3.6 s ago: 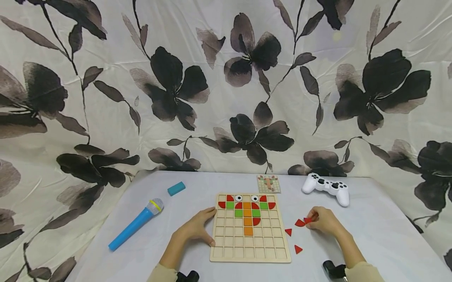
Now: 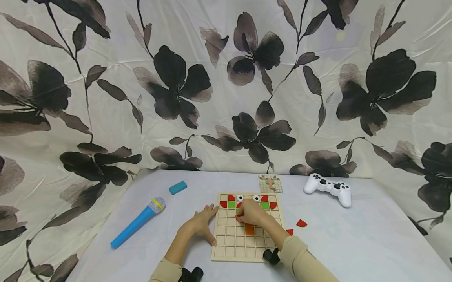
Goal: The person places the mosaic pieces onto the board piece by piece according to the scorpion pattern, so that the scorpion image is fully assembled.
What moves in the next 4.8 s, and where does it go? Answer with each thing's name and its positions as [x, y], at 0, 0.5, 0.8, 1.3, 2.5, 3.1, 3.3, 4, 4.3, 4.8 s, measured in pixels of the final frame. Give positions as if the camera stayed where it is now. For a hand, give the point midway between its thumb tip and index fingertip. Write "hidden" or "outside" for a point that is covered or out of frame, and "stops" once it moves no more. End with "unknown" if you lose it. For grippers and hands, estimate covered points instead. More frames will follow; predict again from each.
red quarter-circle mosaic piece: [302, 223] [302, 223] [302, 223] [302, 223] [302, 223] [302, 223] [302, 223] [301, 224] [302, 225] [289, 216]
right hand: [232, 219] [236, 221] [235, 222] [253, 212] [291, 244] [291, 241] [290, 245] [291, 223] [294, 225] [281, 214]

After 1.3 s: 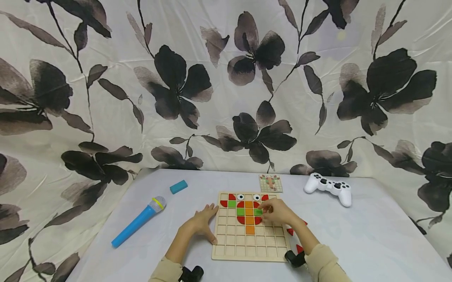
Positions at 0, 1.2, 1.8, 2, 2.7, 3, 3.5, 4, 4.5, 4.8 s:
red quarter-circle mosaic piece: [305, 222] [305, 222] [305, 222] [305, 222] [302, 223] [302, 224] [290, 216] [257, 223] [247, 232] [248, 234]
right hand: [253, 212] [291, 243] [292, 240] [290, 245] [292, 223] [294, 224] [281, 214] [250, 218] [240, 230] [241, 235]

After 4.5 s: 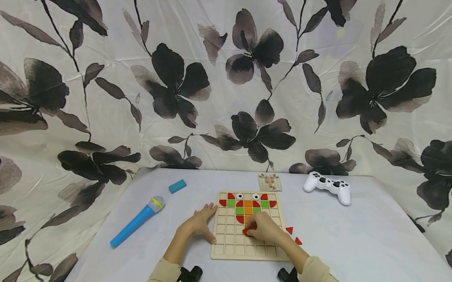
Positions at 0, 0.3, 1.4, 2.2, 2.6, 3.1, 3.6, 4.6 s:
right hand: [239, 230] [240, 235] [240, 238] [246, 239] [243, 233] [244, 237] [260, 232] [281, 232]

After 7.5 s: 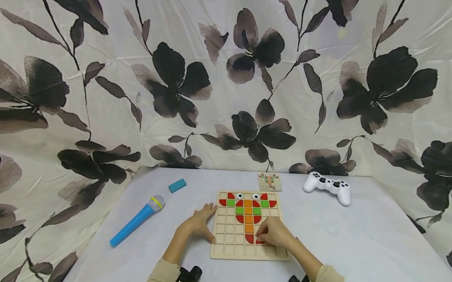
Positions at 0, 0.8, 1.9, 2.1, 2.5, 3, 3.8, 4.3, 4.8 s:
red triangle mosaic piece: hidden hidden [297, 242] [297, 243] [300, 241] [289, 238] [256, 247] stops
right hand: [250, 237] [251, 238] [287, 242] [288, 243] [290, 244] [281, 237] [250, 246] stops

